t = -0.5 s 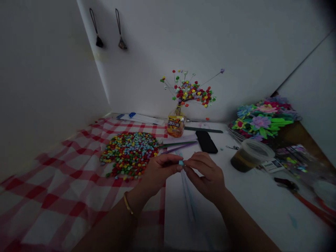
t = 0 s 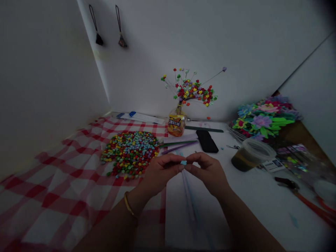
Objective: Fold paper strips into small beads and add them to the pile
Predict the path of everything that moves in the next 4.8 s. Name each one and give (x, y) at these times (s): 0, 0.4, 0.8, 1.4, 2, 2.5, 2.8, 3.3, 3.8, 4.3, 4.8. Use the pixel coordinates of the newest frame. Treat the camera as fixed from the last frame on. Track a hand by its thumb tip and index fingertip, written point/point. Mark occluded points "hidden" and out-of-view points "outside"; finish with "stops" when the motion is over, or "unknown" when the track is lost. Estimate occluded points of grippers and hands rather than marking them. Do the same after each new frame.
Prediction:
light blue folded paper bead: (184, 162) (186, 170) (186, 170) (184, 165) stops
left hand: (184, 167)/(186, 160) (187, 175)/(190, 167) (189, 177)/(188, 166) (186, 171)/(184, 162) (184, 168)/(182, 159) (184, 167)/(182, 159) (185, 169)/(184, 161) (185, 169)/(184, 161) (185, 171)/(185, 163) (183, 167)/(182, 161) (184, 166)/(184, 160)
right hand: (186, 166)/(187, 163) (187, 172)/(189, 170) (188, 172)/(189, 170) (188, 169)/(189, 168) (191, 169)/(191, 170) (188, 172)/(187, 170) (186, 171)/(188, 171) (186, 171)/(188, 171) (185, 172)/(190, 169) (186, 172)/(181, 171) (187, 166)/(187, 168)

